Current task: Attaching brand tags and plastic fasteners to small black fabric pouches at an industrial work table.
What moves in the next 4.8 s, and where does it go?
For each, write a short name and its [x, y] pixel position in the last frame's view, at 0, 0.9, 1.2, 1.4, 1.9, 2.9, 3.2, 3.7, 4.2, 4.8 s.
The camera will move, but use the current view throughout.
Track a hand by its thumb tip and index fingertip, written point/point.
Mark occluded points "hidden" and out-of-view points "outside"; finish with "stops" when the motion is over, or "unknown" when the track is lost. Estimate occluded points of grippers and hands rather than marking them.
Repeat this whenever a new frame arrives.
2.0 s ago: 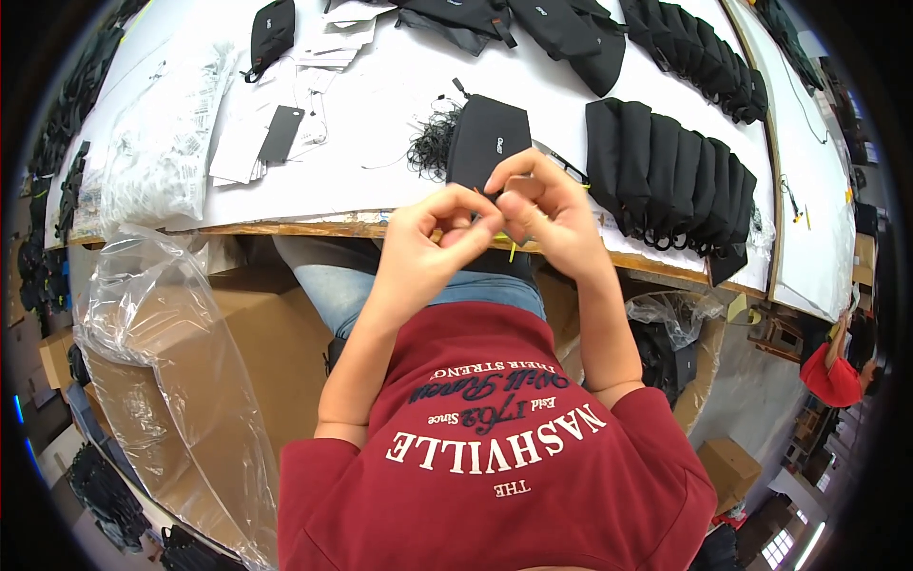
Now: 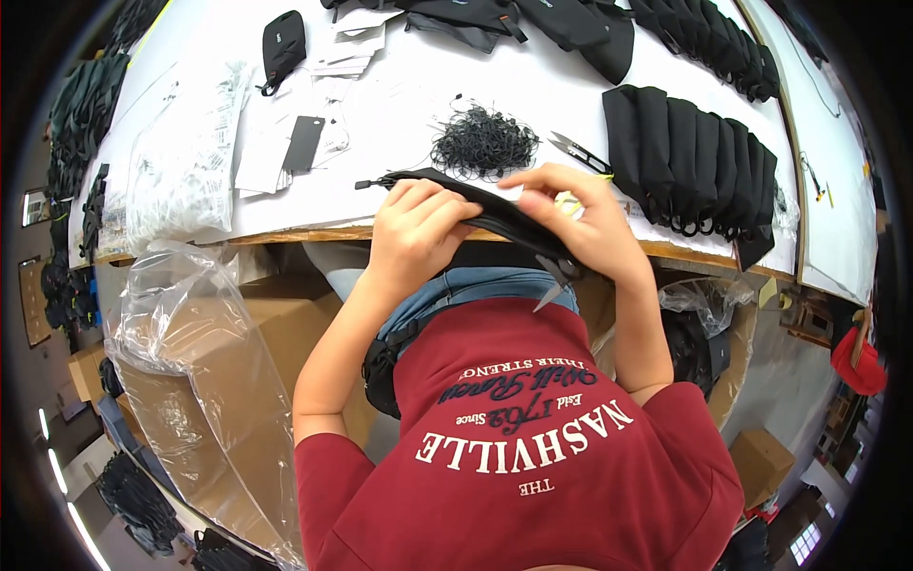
black fabric zip pouch: [485, 211] [454, 217] [476, 249] [474, 254] [469, 254] [472, 238] [481, 240] [457, 258] stops
black brand tag with white label: [559, 274] [653, 121] [542, 152] [563, 156] [582, 124] [546, 138] [479, 194] hidden hidden hidden
left hand: [460, 224]/[472, 207] [422, 229]/[407, 218] [449, 255]/[432, 239] [447, 257]/[432, 245] [448, 258]/[433, 247] [446, 246]/[435, 228] [461, 244]/[454, 226] [435, 123]/[424, 117] [449, 117]/[434, 111] [399, 115]/[387, 115]
right hand: [529, 204]/[515, 181] [665, 146]/[625, 136] [557, 138]/[523, 148] [571, 134]/[535, 146] [596, 134]/[560, 126] [544, 161]/[556, 143] [504, 214]/[506, 194] [499, 273]/[489, 262] [501, 266]/[489, 255] [496, 277]/[498, 260]

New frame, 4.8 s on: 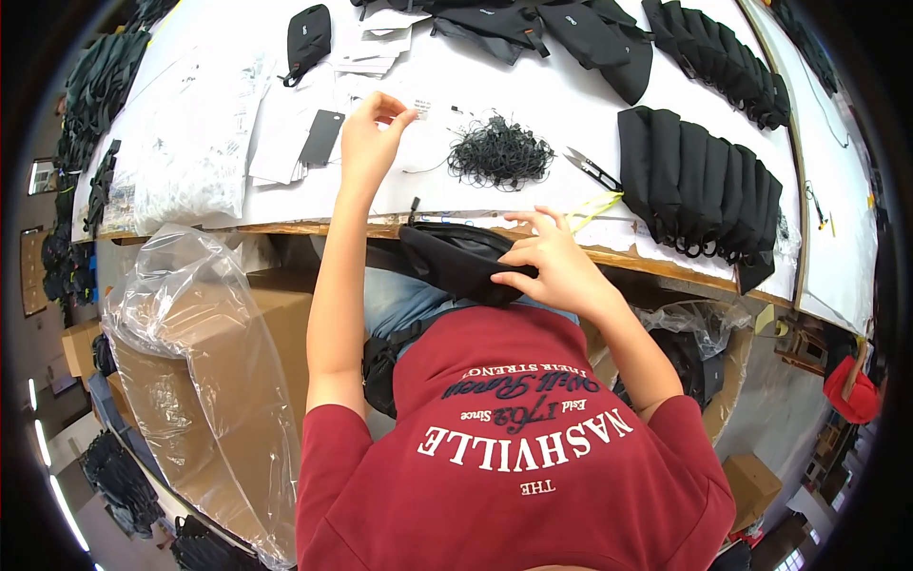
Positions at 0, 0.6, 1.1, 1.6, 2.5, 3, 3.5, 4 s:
black fabric zip pouch: [459, 260] [405, 202] [376, 182] [379, 180] [485, 281] [441, 233] [398, 202] [398, 197]
left hand: [417, 118]/[406, 118] [392, 241]/[383, 203] [336, 199]/[357, 168] [347, 196]/[358, 169] [473, 263]/[488, 231] [406, 141]/[424, 132] [343, 95]/[364, 97] [340, 100]/[361, 96]
right hand: [502, 285]/[505, 269] [476, 256]/[462, 227] [519, 222]/[517, 195] [498, 250]/[511, 240] [516, 210]/[521, 204] [492, 250]/[491, 241] [469, 288]/[468, 278] [476, 278]/[474, 254]

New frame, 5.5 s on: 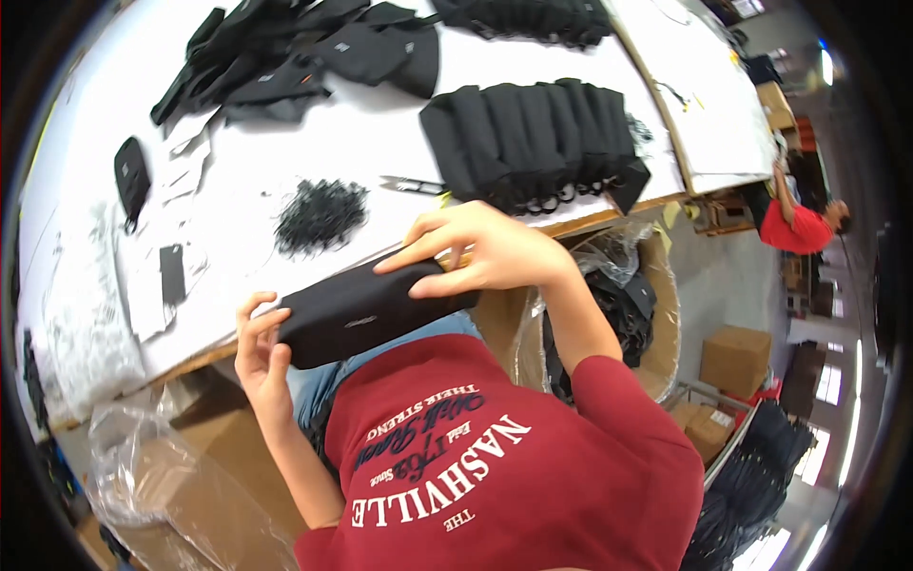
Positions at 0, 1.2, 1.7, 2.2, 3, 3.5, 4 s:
black fabric zip pouch: [368, 311] [445, 144] stops
black brand tag with white label: hidden hidden hidden [141, 287] [144, 297] [244, 286] [264, 302]
black string fastener: hidden hidden hidden hidden [301, 142] [250, 258] [261, 267]
left hand: [266, 339]/[276, 321] [214, 278]/[204, 270] [171, 277]/[135, 288] [132, 285]/[130, 287] [144, 299]/[139, 303] [230, 282]/[210, 256] [270, 296]/[249, 267]
right hand: [430, 289]/[396, 258] [432, 166]/[431, 162] [348, 166]/[355, 160] [345, 159]/[351, 156] [316, 120]/[312, 129] [261, 263]/[263, 251] [270, 275]/[276, 262]

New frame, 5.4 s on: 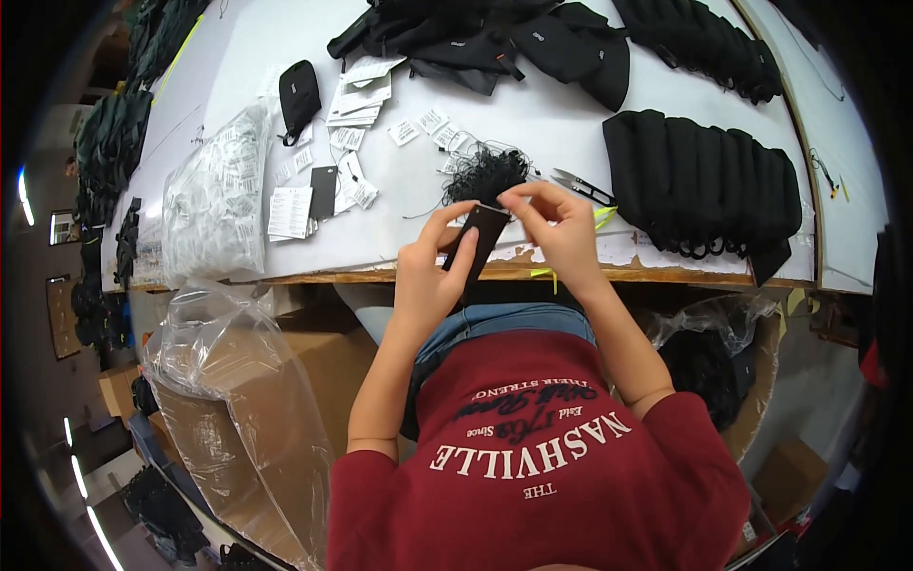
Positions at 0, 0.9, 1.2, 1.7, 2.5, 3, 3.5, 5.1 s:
black brand tag with white label: [479, 241] [484, 253] [489, 264] [502, 268] [537, 245] [526, 233] [569, 172] [506, 234]
black string fastener: [498, 204] [482, 211] [491, 220] [506, 222] hidden hidden hidden [503, 196]
black fabric zip pouch: [558, 49] [558, 49] [558, 49] [558, 49] [558, 49] [511, 39] [486, 110] [474, 165]
left hand: [473, 236]/[471, 209] [481, 236]/[477, 212] [479, 242]/[481, 223] [501, 229]/[502, 228] [525, 74]/[519, 75] [551, 64]/[548, 71] [538, 137]/[532, 133] [471, 191]/[476, 188]
right hand: [504, 205]/[505, 207] [492, 218]/[499, 210] [495, 227]/[496, 230] [511, 224]/[518, 235] [562, 211]/[551, 223] [572, 205]/[563, 211] [580, 149]/[576, 150] [531, 197]/[534, 187]

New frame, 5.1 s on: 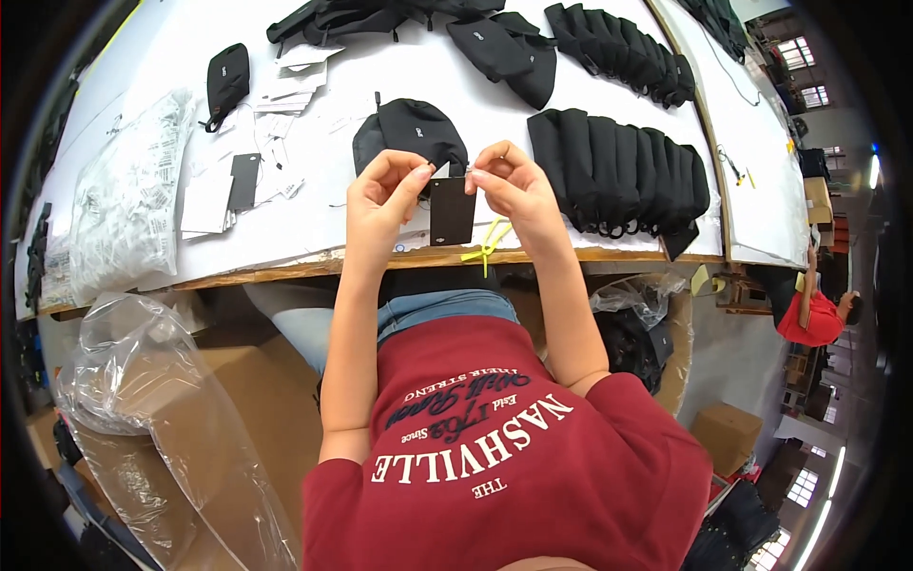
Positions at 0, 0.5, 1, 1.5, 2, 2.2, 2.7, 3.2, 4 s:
black brand tag with white label: [452, 211] [453, 218] [479, 219] [422, 259] [414, 263] [416, 258] [407, 265] [406, 261] [448, 244]
black string fastener: [451, 174] [447, 179] [477, 186] [467, 193] [468, 194] [458, 182] [458, 185] [452, 181] [460, 187]
left hand: [421, 167]/[424, 166] [406, 161]/[408, 162] [467, 192]/[465, 196] [455, 186]/[455, 191] [458, 191]/[456, 194] [450, 184]/[449, 189] [448, 187]/[448, 190] [442, 181]/[443, 185] [444, 176]/[442, 170]
right hand: [478, 176]/[480, 168] [487, 186]/[489, 180] [484, 171]/[482, 159] [484, 169]/[480, 159] [470, 173]/[470, 157] [477, 166]/[475, 154] [470, 187]/[462, 173] [485, 173]/[485, 166] [471, 193]/[479, 185]

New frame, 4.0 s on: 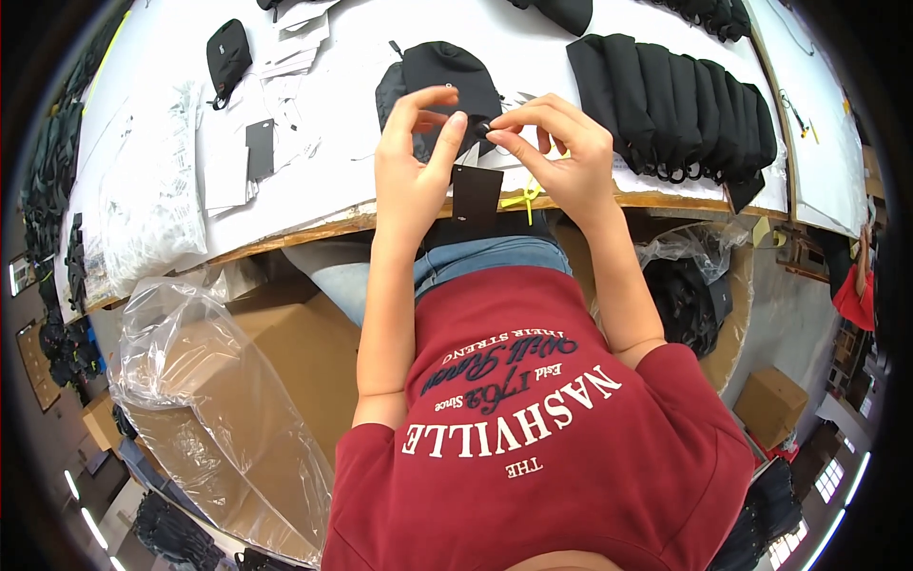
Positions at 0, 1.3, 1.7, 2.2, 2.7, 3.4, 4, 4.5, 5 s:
black brand tag with white label: [475, 196] [481, 187] [473, 194] [472, 192] [457, 203] hidden hidden hidden hidden
black string fastener: [484, 130] [485, 130] [473, 142] [450, 152] [452, 164] [475, 212] [484, 216] stops
thread snips with yellow cord: [519, 100] [519, 100] [519, 100] [519, 100] [546, 94] [477, 205] [486, 212] stops
left hand: [463, 118]/[462, 111] [491, 150]/[477, 133] [467, 150]/[462, 134] [434, 160]/[438, 148] [447, 169]/[451, 159] [467, 213]/[459, 201] [478, 228]/[473, 215] [475, 223]/[472, 222] [474, 224]/[470, 224]
right hand: [498, 135]/[506, 126] [500, 142]/[492, 135] [484, 156]/[492, 149] [566, 94]/[562, 76] [557, 95]/[567, 82] [542, 194]/[538, 167] [530, 223]/[531, 178] [532, 225]/[535, 181] [530, 225]/[532, 188]

